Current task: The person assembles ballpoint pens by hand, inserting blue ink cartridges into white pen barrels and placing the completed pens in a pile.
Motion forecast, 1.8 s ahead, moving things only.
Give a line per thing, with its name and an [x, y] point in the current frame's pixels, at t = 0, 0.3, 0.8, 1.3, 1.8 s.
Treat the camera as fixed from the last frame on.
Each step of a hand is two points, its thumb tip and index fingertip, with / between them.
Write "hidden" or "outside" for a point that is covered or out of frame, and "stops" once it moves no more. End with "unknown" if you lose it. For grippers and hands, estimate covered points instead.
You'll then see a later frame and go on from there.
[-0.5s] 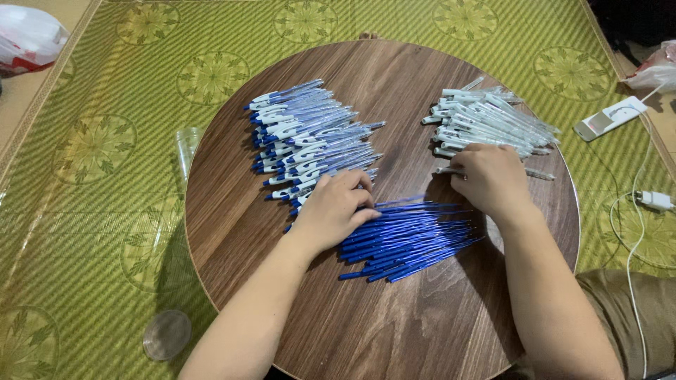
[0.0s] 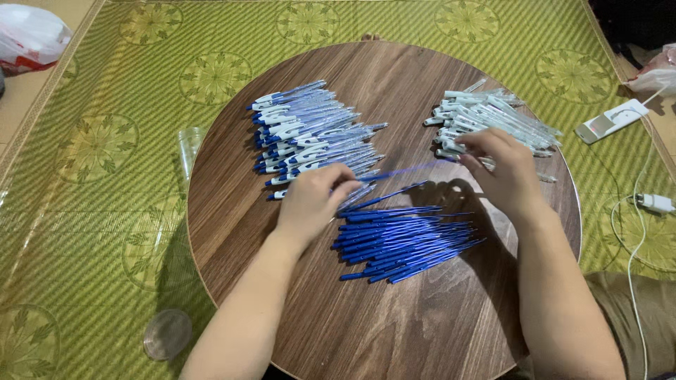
blue ink cartridge: [397, 171] [391, 161] [392, 161] [402, 192] [404, 184]
white and clear pen barrel: [489, 156] [489, 155] [489, 154] [425, 192] [416, 186]
left hand: [360, 184]/[355, 181] [344, 177]/[340, 174] [343, 177]/[340, 176] [377, 196]/[373, 194] [368, 181]/[363, 186]
right hand: [460, 155]/[456, 139] [455, 156]/[454, 142] [460, 153]/[456, 140] [398, 190]/[394, 189] [400, 184]/[403, 178]

